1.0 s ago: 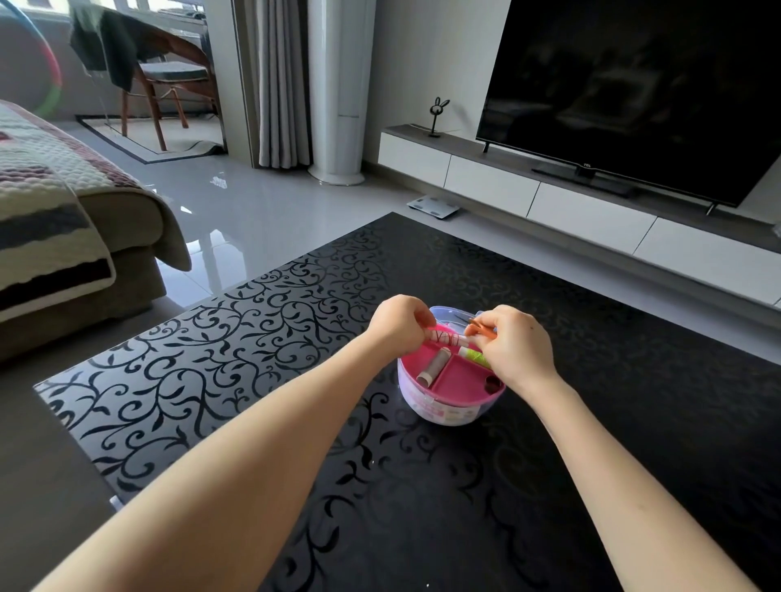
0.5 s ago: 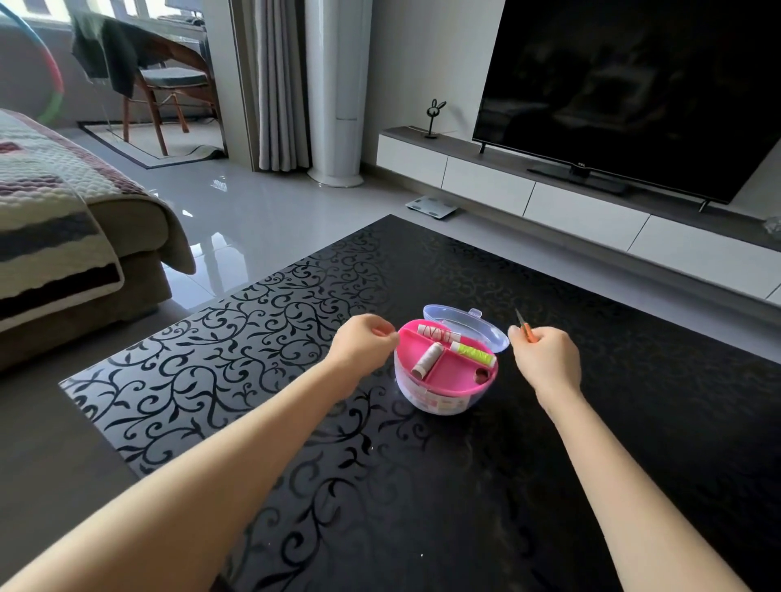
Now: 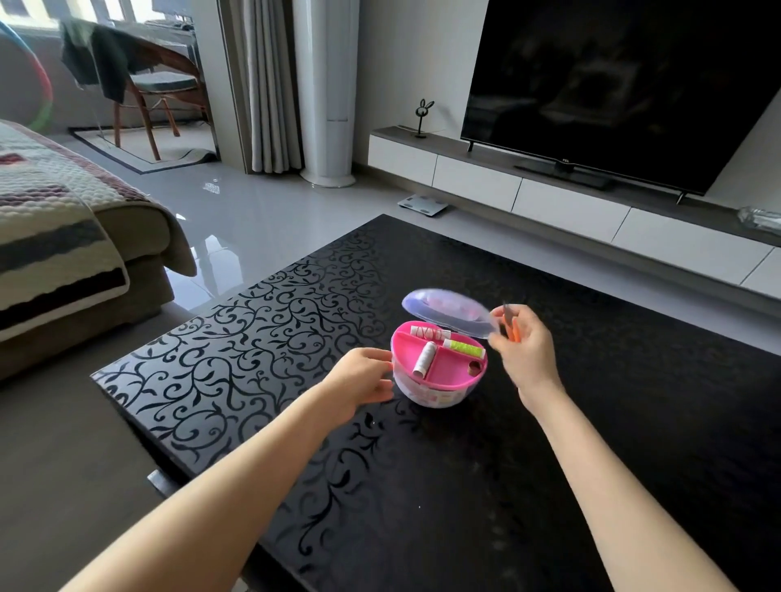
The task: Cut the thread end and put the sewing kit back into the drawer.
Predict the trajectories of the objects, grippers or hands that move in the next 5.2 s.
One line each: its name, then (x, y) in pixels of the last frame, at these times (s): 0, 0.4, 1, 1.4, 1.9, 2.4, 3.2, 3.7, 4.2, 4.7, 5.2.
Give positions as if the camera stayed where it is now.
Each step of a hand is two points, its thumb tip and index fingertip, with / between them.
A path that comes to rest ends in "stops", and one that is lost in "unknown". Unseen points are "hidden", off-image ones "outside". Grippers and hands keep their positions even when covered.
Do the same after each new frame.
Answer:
pink plastic sewing kit box: (438, 365) (435, 365) (432, 363) (422, 386) (181, 561) outside outside outside outside stops
orange thread snips: (511, 326) (483, 395) (443, 363) (412, 456) outside outside outside outside outside outside outside
left hand: (384, 372)/(400, 363) (429, 352)/(393, 328) (429, 365)/(409, 332) (422, 356)/(390, 347) (164, 493)/(192, 473) outside outside outside outside outside outside
right hand: (488, 330)/(489, 314) (460, 392)/(456, 365) (406, 375)/(445, 335) (403, 406)/(436, 373) outside outside outside outside outside outside outside

